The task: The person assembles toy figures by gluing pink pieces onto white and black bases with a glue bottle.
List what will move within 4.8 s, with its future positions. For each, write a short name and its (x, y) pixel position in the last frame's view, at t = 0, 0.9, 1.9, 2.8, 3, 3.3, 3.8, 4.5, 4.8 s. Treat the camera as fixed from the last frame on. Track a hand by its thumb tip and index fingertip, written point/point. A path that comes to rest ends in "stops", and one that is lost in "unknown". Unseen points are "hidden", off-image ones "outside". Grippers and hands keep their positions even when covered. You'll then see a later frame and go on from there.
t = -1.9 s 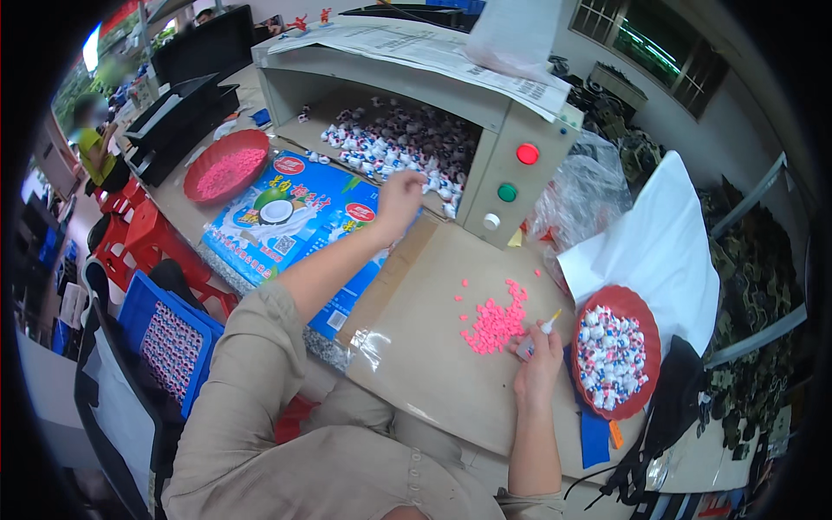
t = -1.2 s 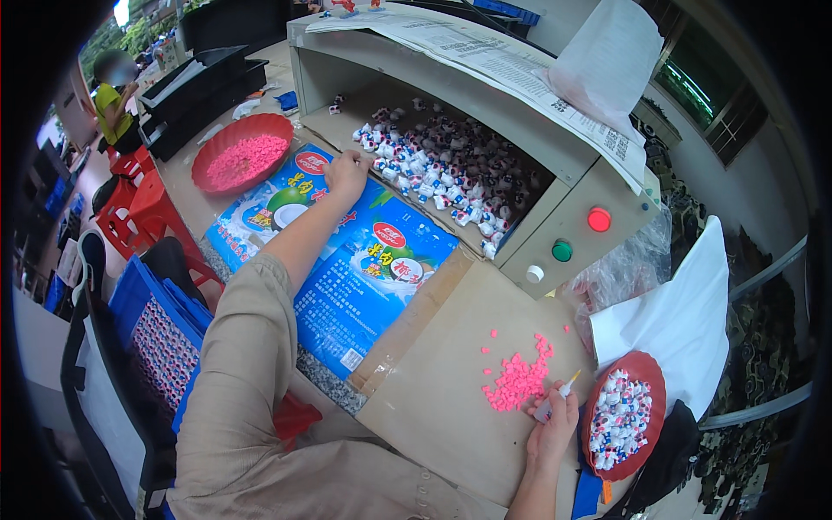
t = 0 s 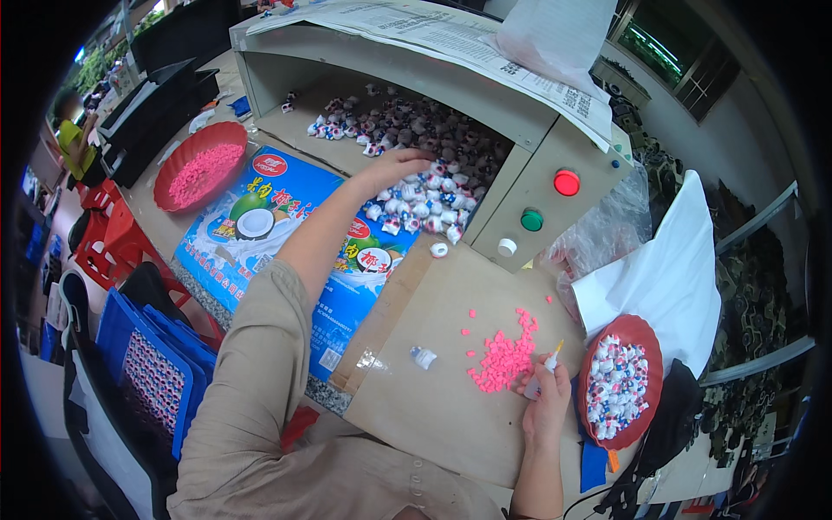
small glue bottle with yellow nozzle: (541, 376) (537, 372) (533, 361) (555, 352) (563, 354) (564, 359) (561, 368) (550, 373) (550, 374)
pile of white and blue toy figures: (422, 204) (456, 280) (472, 284) stops
left hand: (430, 168)/(435, 161) (478, 253)/(479, 254) (460, 338)/(468, 299) (496, 362)/(506, 343) (511, 332)/(518, 321) (506, 349)/(512, 340) (501, 361)/(515, 348) (494, 352)/(515, 338) (495, 354)/(515, 340)
right hand: (542, 368)/(542, 360) (538, 364)/(539, 354) (543, 360)/(532, 340) (557, 358)/(560, 345) (569, 358)/(568, 346) (578, 365)/(572, 353) (574, 371)/(571, 361) (550, 377)/(556, 368) (550, 376)/(555, 369)

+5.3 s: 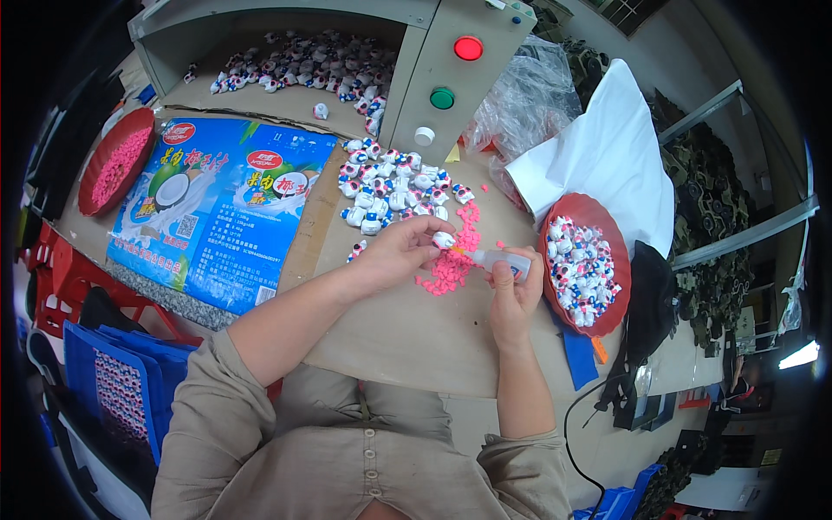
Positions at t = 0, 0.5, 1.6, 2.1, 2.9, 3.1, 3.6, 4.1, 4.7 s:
small glue bottle with yellow nozzle: (502, 261) (500, 261) (502, 261) (500, 262) (507, 249) (496, 263) (481, 287) (498, 258) (491, 259)
right hand: (501, 263)/(506, 258) (499, 264)/(506, 256) (497, 263)/(509, 257) (497, 263)/(506, 257) (498, 260)/(513, 239) (496, 267)/(499, 254) (466, 286)/(476, 276) (465, 255)/(467, 250) (460, 253)/(464, 252)

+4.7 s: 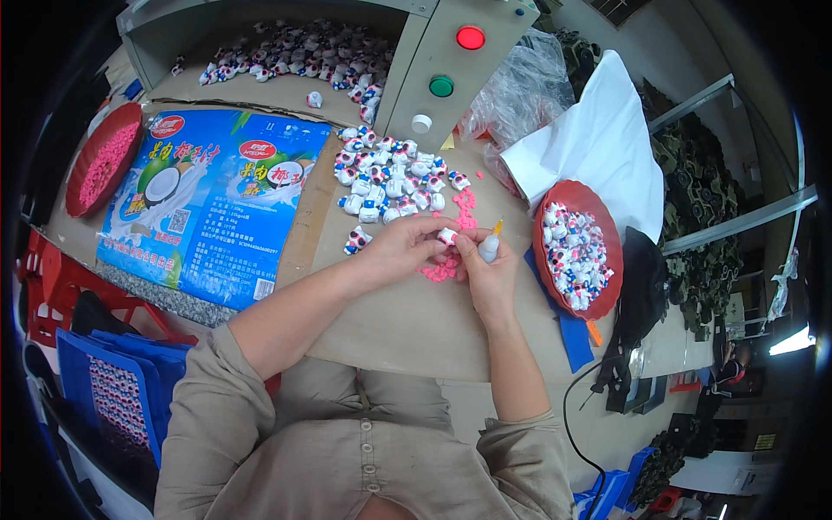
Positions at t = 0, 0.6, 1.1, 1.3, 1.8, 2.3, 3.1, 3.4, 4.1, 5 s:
small glue bottle with yellow nozzle: (489, 246) (486, 249) (495, 233) (501, 238) (505, 236) (498, 246) (492, 246) (492, 246) (495, 247) (503, 240)
small white toy figure: (447, 237) (446, 236) (431, 233) (425, 233) (410, 231) stops
small white toy figure: (358, 240) (358, 240) (388, 237) (401, 235) (432, 232) stops
left hand: (446, 248)/(461, 231) (447, 243)/(460, 232) (386, 224)/(369, 223) (386, 239)/(375, 236) (439, 246)/(447, 229) (434, 246)/(443, 225) (432, 249)/(442, 227) (437, 247)/(443, 226) (435, 246)/(441, 221) (435, 240)/(443, 220)
right hand: (458, 240)/(462, 239) (457, 244)/(458, 240) (513, 226)/(496, 215) (516, 228)/(502, 217) (521, 237)/(520, 229) (500, 247)/(505, 240) (491, 247)/(498, 238) stops

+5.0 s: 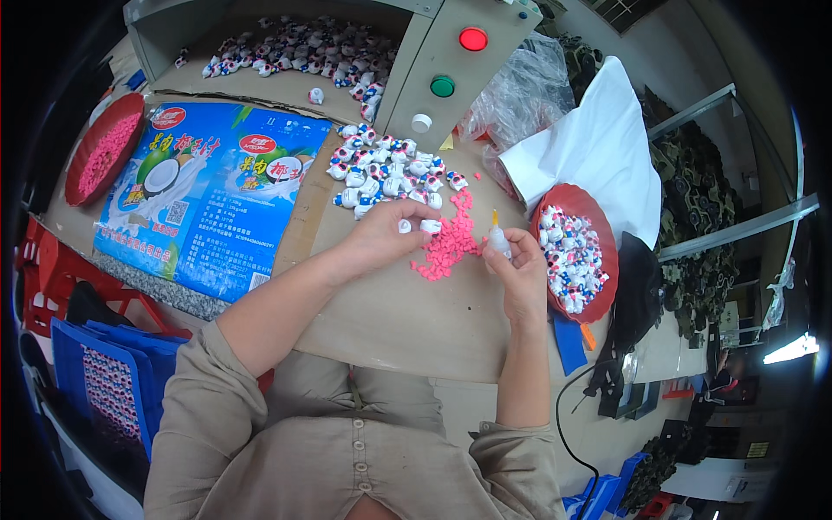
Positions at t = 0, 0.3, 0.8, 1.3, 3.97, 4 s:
small glue bottle with yellow nozzle: (499, 240) (480, 283) (468, 277) (490, 247) (481, 233) (482, 230)
left hand: (431, 239)/(439, 220) (434, 240)/(445, 221) (435, 242)/(444, 224) (438, 246)/(448, 230) (575, 246)/(574, 247) (571, 249)/(573, 250)
right hand: (488, 252)/(499, 237) (463, 282)/(466, 275) (457, 284)/(453, 270) (458, 245)/(460, 241) (477, 234)/(481, 223) (479, 234)/(482, 224)

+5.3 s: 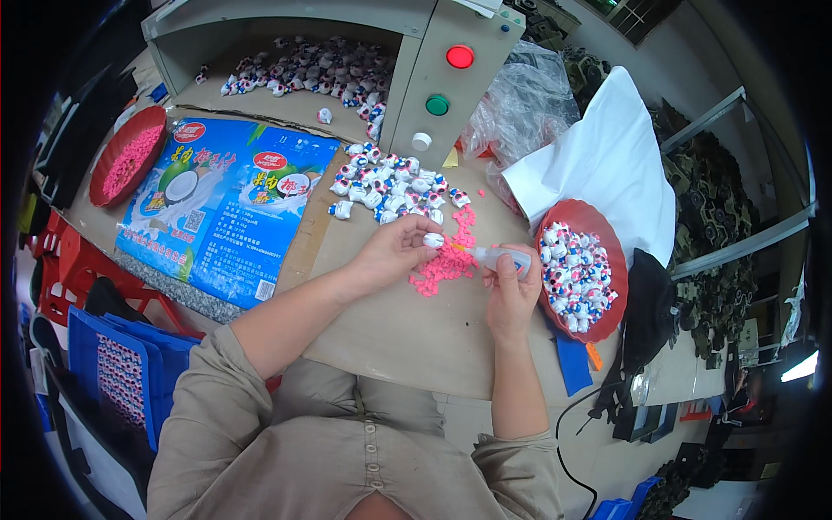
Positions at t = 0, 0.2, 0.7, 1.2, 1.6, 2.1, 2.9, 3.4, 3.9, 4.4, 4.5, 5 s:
small glue bottle with yellow nozzle: (502, 259) (493, 261) (490, 262) (487, 263) (489, 263) (488, 264) (498, 265) (465, 287) (462, 288) (483, 269) stops
small white toy figure: (433, 240) (432, 241) (434, 242) (433, 242) (433, 241) (432, 241) (433, 233) (433, 230) (434, 232) (443, 264) stops
left hand: (438, 254)/(443, 236) (437, 255)/(443, 237) (438, 254)/(443, 237) (438, 255)/(443, 239) (438, 255)/(441, 238) (437, 255)/(441, 236) (437, 248)/(442, 231) (437, 244)/(439, 228) (437, 248)/(443, 231) (444, 275)/(455, 261) stops
right hand: (506, 257)/(504, 252) (493, 259)/(496, 253) (489, 262)/(491, 258) (480, 266)/(493, 260) (483, 263)/(494, 260) (483, 265)/(492, 260) (492, 263)/(496, 256) (447, 296)/(455, 289) (446, 290)/(454, 282) (451, 275)/(460, 270) stops

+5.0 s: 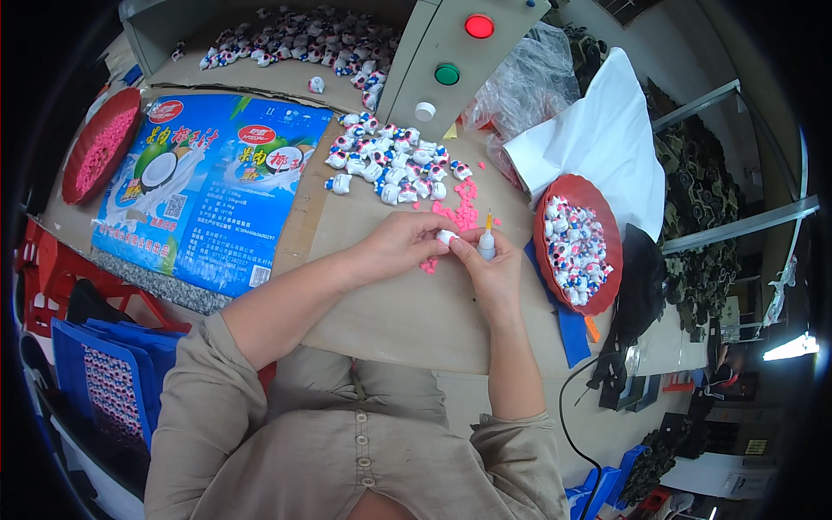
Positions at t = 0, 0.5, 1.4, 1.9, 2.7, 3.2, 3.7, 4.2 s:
small glue bottle with yellow nozzle: (486, 242) (483, 244) hidden hidden (464, 240) (467, 236) (473, 238) (473, 245)
batch of white, blue and pink toy figures: (575, 250) (575, 250) (559, 244) (574, 240) hidden hidden (127, 498) (124, 501)
left hand: (446, 250)/(457, 235) (444, 245)/(458, 236) (538, 230)/(533, 230) (548, 244)/(555, 240) unknown
right hand: (456, 244)/(461, 241) (454, 242)/(457, 239) (452, 228)/(445, 215) (473, 236)/(447, 219) (473, 216)/(470, 210) (487, 216)/(471, 212) (489, 221)/(470, 224) (480, 230)/(480, 224)

